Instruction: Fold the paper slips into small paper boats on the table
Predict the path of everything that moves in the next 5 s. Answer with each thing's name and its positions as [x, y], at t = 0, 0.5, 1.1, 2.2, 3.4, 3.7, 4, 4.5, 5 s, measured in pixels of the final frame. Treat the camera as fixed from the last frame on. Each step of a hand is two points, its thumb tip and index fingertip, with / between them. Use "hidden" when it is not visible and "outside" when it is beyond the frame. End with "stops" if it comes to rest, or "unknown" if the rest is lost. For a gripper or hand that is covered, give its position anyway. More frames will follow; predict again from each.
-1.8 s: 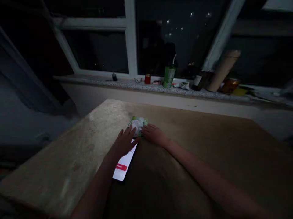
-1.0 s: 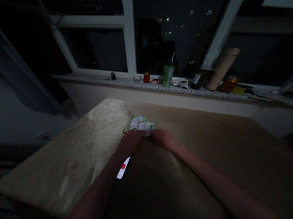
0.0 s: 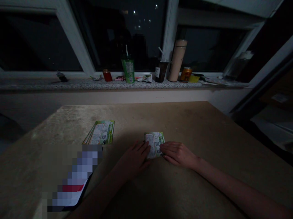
green and white printed paper slip: [155, 145] [161, 147] [160, 150] [160, 147] [158, 144] stops
left hand: [151, 161]/[152, 149] [160, 169]/[162, 149] [154, 167]/[157, 153] [153, 160]/[156, 151] [157, 165]/[158, 149] [157, 165]/[158, 150] [157, 161]/[158, 147] stops
right hand: [165, 157]/[159, 153] [171, 165]/[163, 150] [170, 168]/[163, 154] [165, 153]/[164, 154] [162, 141]/[160, 141] [162, 140]/[161, 132] [163, 141]/[160, 134] [160, 144]/[158, 142] [160, 144]/[158, 142]

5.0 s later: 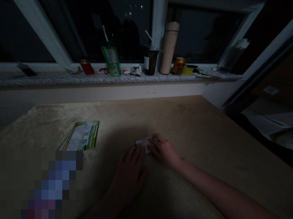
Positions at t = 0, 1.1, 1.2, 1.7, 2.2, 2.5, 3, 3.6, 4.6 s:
left hand: [148, 167]/[146, 149] [149, 167]/[146, 149] [149, 167]/[146, 150] [149, 169]/[146, 150] [149, 171]/[149, 151] [151, 176]/[150, 153] [153, 184]/[148, 155] [151, 183]/[150, 156] [149, 182]/[150, 156]
right hand: [150, 146]/[148, 143] [149, 146]/[147, 141] [149, 146]/[148, 141] [149, 147]/[148, 141] [150, 147]/[149, 140] [150, 146]/[149, 140] [154, 148]/[151, 141] [153, 165]/[147, 155] [158, 158]/[153, 155]

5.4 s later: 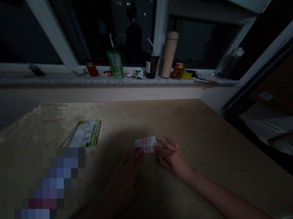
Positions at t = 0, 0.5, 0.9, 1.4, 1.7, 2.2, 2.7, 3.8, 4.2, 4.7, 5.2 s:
green and white printed paper slip: [146, 145] [146, 145] [145, 145] [145, 146] [145, 146] [147, 146] [147, 156] [146, 153] [146, 152] stops
left hand: [147, 179]/[146, 154] [146, 182]/[145, 155] [147, 183]/[141, 157] [149, 192]/[139, 158] [144, 192]/[139, 159] [148, 182]/[145, 156] [142, 169]/[144, 152] [144, 165]/[145, 160] [145, 163]/[143, 157] [143, 152]/[143, 153] [141, 155]/[140, 155]
right hand: [158, 156]/[153, 154] [154, 160]/[148, 155] [155, 160]/[148, 155] [155, 160]/[147, 154] [155, 160]/[148, 154] [153, 164]/[147, 160] [154, 173]/[147, 161] [154, 161]/[149, 160] [155, 159]/[150, 159] [149, 150]/[148, 153] [148, 145]/[148, 150]

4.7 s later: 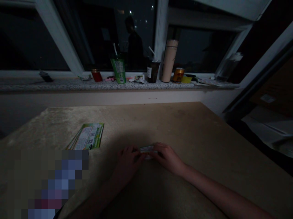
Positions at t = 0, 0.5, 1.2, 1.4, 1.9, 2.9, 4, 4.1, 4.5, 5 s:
left hand: [145, 155]/[145, 156] [143, 158]/[142, 158] [143, 158]/[141, 157] [143, 157]/[142, 158] [141, 154]/[141, 156] [154, 177]/[151, 154] stops
right hand: [150, 153]/[150, 156] [150, 148]/[150, 152] [150, 147]/[149, 148] [150, 147]/[149, 148] [149, 146]/[149, 147] [149, 146]/[148, 147] [150, 147]/[149, 145] [153, 145]/[152, 144] [157, 143]/[156, 146] [155, 144]/[155, 146]

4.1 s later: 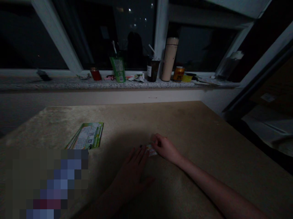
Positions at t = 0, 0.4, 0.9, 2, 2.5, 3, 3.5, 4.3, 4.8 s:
right hand: [153, 144]/[152, 143] [157, 142]/[156, 145] [155, 144]/[155, 146] [158, 167]/[150, 158] [157, 162]/[150, 160] [157, 162]/[151, 158] [157, 162]/[151, 159] [157, 161]/[151, 158] [155, 164]/[150, 159]

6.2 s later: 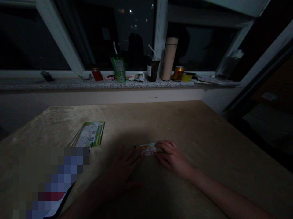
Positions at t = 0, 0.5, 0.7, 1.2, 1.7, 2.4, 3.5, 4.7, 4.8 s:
left hand: [141, 184]/[146, 156] [141, 184]/[145, 156] [142, 167]/[143, 151] [140, 156]/[145, 145] [141, 161]/[152, 152] [140, 160]/[147, 155] [143, 172]/[148, 155] [144, 184]/[152, 161] [145, 184]/[153, 159]
right hand: [157, 158]/[153, 156] [159, 157]/[154, 156] [158, 158]/[153, 156] [156, 154]/[151, 146] [156, 154]/[150, 148] [157, 156]/[152, 155] [155, 165]/[151, 154] [150, 150]/[151, 151] [150, 149]/[152, 150]

